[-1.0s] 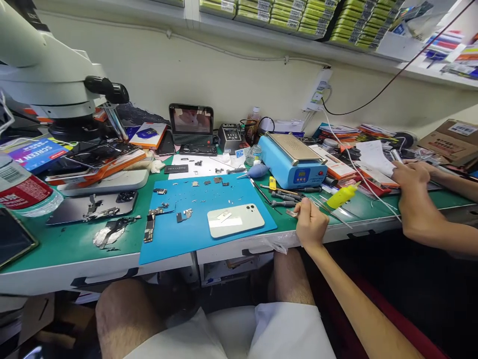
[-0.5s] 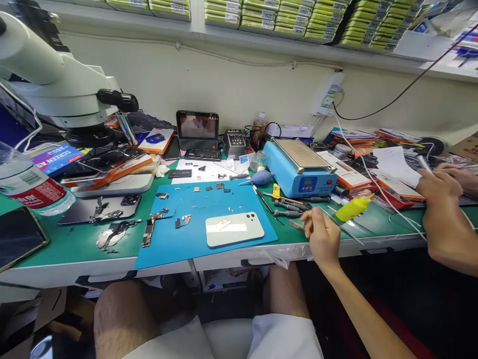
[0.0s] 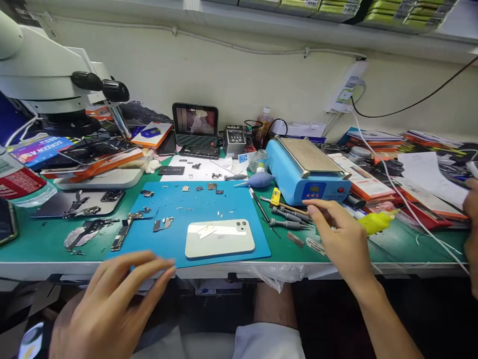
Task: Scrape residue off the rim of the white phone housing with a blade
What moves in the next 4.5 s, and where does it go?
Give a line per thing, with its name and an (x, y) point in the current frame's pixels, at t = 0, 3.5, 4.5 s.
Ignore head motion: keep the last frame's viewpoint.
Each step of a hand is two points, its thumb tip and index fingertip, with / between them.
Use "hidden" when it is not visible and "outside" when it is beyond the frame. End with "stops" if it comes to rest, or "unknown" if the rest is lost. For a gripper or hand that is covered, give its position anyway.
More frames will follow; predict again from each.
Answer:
small metal razor blade: (207, 231) (207, 231) (202, 218)
left hand: (169, 266)/(173, 253) (200, 238)/(183, 217) (192, 243)/(188, 230)
right hand: (307, 206)/(304, 204) (222, 209)/(210, 201) (197, 211)/(199, 214)

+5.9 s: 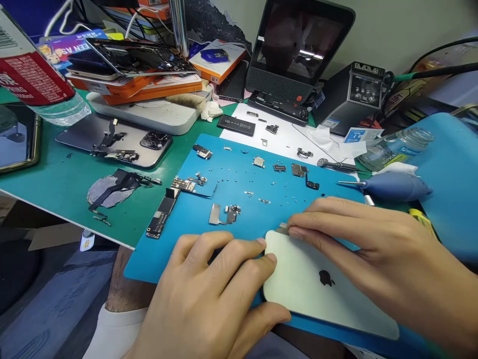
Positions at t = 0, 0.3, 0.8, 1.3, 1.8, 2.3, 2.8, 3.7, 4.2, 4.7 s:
left hand: (289, 291)/(272, 261) (292, 292)/(273, 263) (278, 291)/(272, 260) (282, 288)/(273, 258) (279, 291)/(271, 260) (289, 287)/(275, 244) (278, 289)/(270, 259) (276, 289)/(268, 257) (277, 288)/(269, 257) (283, 292)/(270, 260)
right hand: (302, 221)/(288, 233) (308, 232)/(291, 231) (301, 224)/(287, 232) (295, 220)/(286, 234) (310, 234)/(290, 237) (292, 222)/(283, 235) (296, 223)/(282, 234) (292, 221)/(284, 239) (295, 222)/(284, 234) (303, 233)/(291, 231)

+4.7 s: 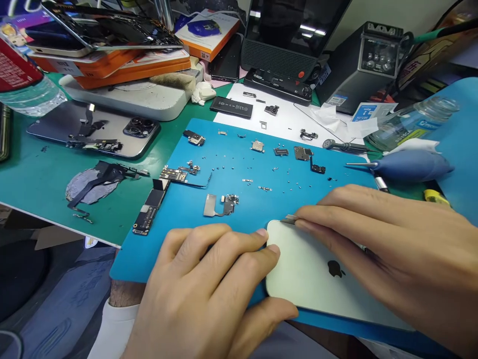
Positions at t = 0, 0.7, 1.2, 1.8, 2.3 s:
right hand: (312, 221)/(297, 219) (302, 206)/(287, 222) (309, 217)/(293, 224) (303, 215)/(287, 223) (300, 206)/(286, 221)

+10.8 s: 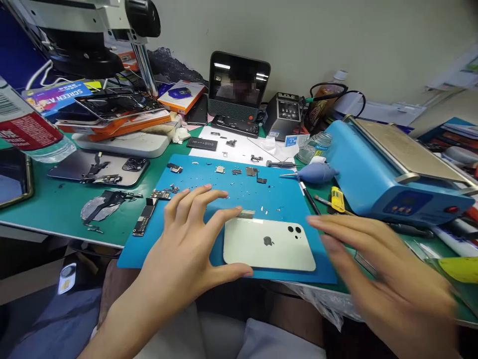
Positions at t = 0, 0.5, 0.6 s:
left hand: (242, 256)/(238, 212) (249, 265)/(236, 213) (249, 265)/(237, 215)
right hand: (328, 243)/(313, 231) (246, 213)/(244, 215) (246, 212)/(242, 213)

